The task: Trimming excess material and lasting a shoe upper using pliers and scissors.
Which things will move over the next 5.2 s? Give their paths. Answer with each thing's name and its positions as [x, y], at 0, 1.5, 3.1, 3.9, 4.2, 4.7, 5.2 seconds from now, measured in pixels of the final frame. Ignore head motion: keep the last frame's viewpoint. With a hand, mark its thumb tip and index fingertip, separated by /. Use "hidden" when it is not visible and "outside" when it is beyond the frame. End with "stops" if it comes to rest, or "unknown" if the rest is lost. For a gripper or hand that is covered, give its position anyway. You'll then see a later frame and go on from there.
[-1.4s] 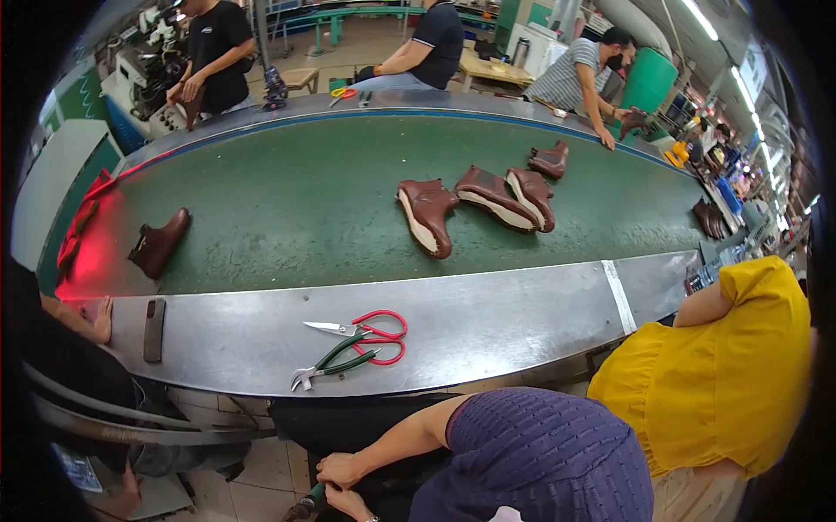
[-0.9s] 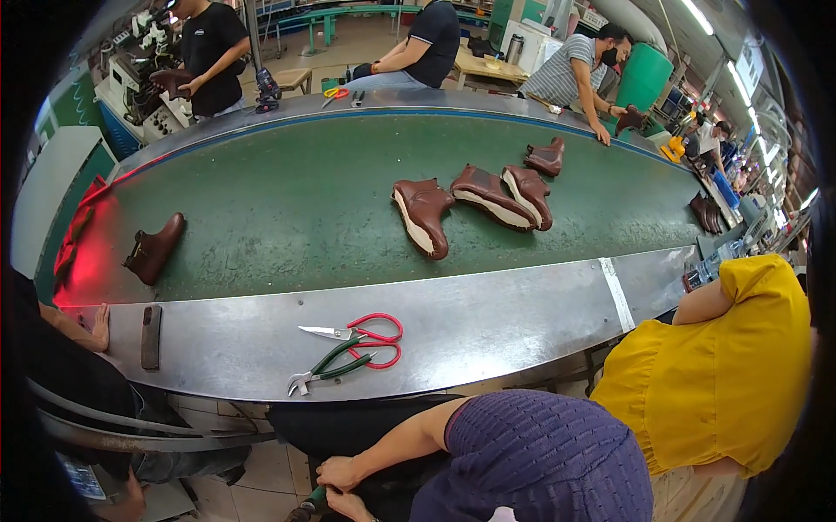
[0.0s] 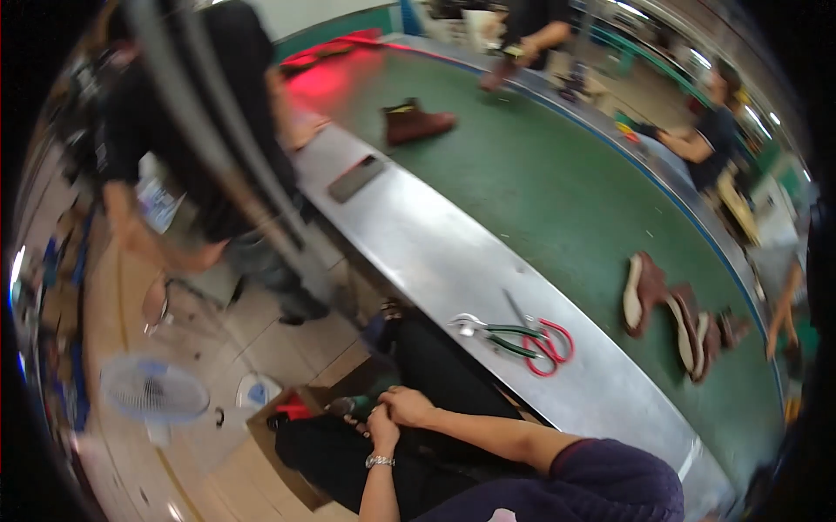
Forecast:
right hand: [386, 413]/[380, 402] [389, 405]/[382, 401] [386, 409]/[380, 402] [373, 411]/[370, 404] stops

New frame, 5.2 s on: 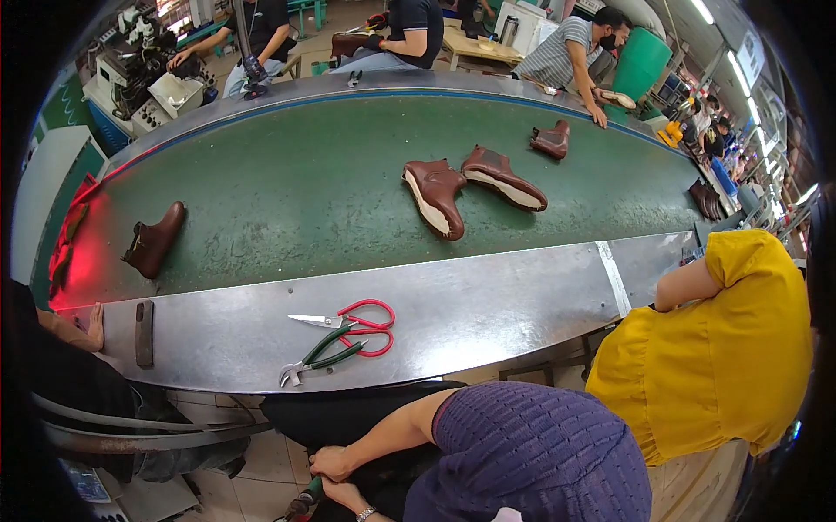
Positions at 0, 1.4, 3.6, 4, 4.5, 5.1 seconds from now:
brown leather boot upper on a last: [154, 241] [154, 241] [205, 401] [325, 490] [331, 507] outside
right hand: [329, 477]/[323, 473] [338, 464]/[329, 468] [125, 351]/[143, 352] [259, 491]/[271, 489] [289, 398]/[272, 382] [326, 351]/[314, 337]

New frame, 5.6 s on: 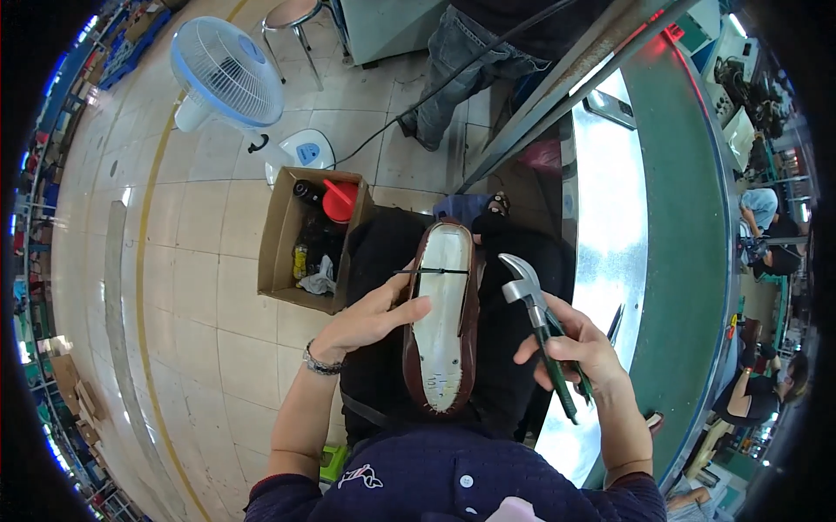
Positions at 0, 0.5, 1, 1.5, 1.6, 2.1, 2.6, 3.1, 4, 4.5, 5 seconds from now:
green-handled lasting pliers: [543, 326] [500, 284] [497, 285] [504, 281] [505, 279] [480, 253] [508, 230] [478, 245] [461, 241] [610, 250] [598, 272]
red-handled scissors: [615, 326] [615, 326] [615, 326] [615, 326] [615, 326] [615, 326] [615, 326] [615, 326] [615, 326] [615, 326] [602, 365]
black zip tie: [438, 271] [453, 274] [453, 277] [455, 278] [453, 278] [454, 275] [458, 273] [453, 270] [441, 264] [434, 265] [442, 267]
left hand: [434, 302]/[433, 269] [452, 239]/[454, 217] [450, 238]/[455, 217] [455, 233]/[456, 220] [455, 234]/[455, 220] [451, 239]/[453, 218] [449, 237]/[453, 216] [452, 249]/[452, 216] [446, 256]/[443, 216] [442, 256]/[451, 215] [446, 252]/[457, 213]
right hand: [552, 350]/[528, 293] [498, 302]/[501, 250] [499, 312]/[505, 252] [518, 310]/[508, 253] [523, 312]/[509, 248] [503, 283]/[495, 209] [504, 272]/[511, 199] [500, 272]/[489, 201] [481, 269]/[472, 201] [590, 263]/[617, 241] [591, 379]/[602, 378]

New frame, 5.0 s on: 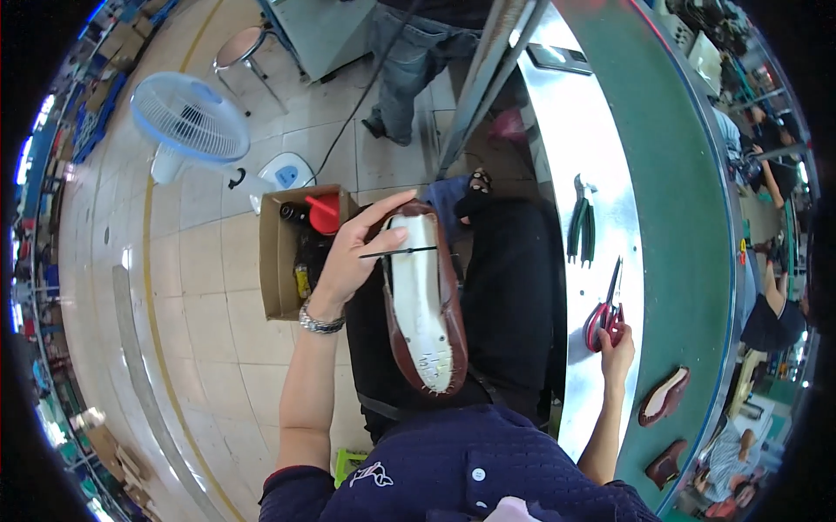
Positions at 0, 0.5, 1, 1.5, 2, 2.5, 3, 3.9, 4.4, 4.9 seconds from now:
brown leather boot upper on a last: [423, 299] [424, 297] [421, 301] [420, 303] [420, 303] [417, 304] [439, 292] [495, 213] [481, 204] [483, 217]
green-handled lasting pliers: [581, 219] [581, 219] [581, 219] [581, 219] [581, 219] [581, 219] [574, 199] [561, 252] [544, 227] [557, 230]
red-handled scissors: [607, 313] [491, 346] [466, 345] [609, 314] stops
black zip tie: [406, 251] [412, 249] [410, 246] [397, 269] [212, 297] hidden hidden hidden hidden hidden
left hand: [405, 235]/[408, 196] [418, 286]/[384, 247] [412, 281]/[381, 239] [395, 251]/[391, 246] [230, 253]/[223, 235] [414, 316]/[375, 299] [407, 327]/[391, 347] [508, 176]/[491, 176] [502, 163]/[483, 163] [495, 247]/[493, 174]
right hand: [601, 330]/[614, 326] [537, 385]/[487, 364] [474, 344]/[481, 382] [602, 310]/[601, 320] [619, 308]/[624, 299] [589, 234]/[599, 223] [562, 209]/[586, 197] [560, 253]/[542, 223] [536, 226]/[531, 195] [541, 244]/[535, 199]

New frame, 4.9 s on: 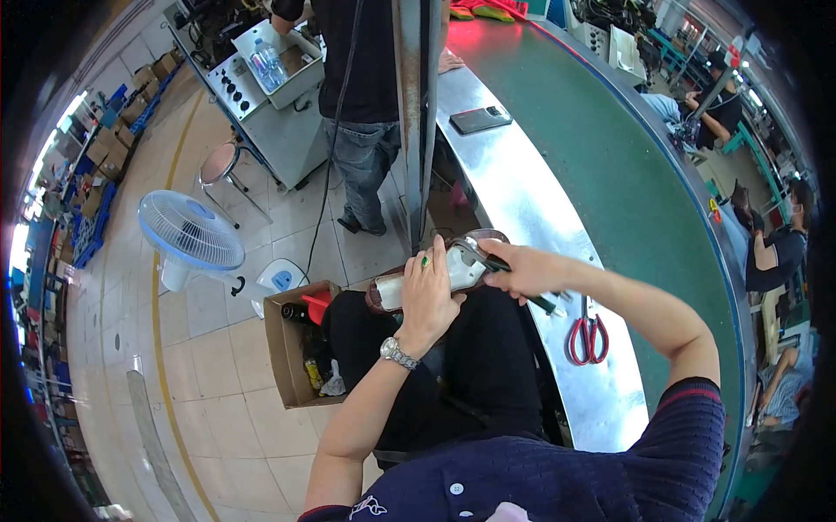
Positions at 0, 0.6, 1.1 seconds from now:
green-handled lasting pliers: [499, 268] [496, 276] [488, 252]
left hand: [460, 298]/[439, 239] [461, 305]/[453, 260] [462, 301]/[449, 261]
right hand: [492, 283]/[481, 249] [507, 298]/[497, 261] [499, 266]/[495, 229]

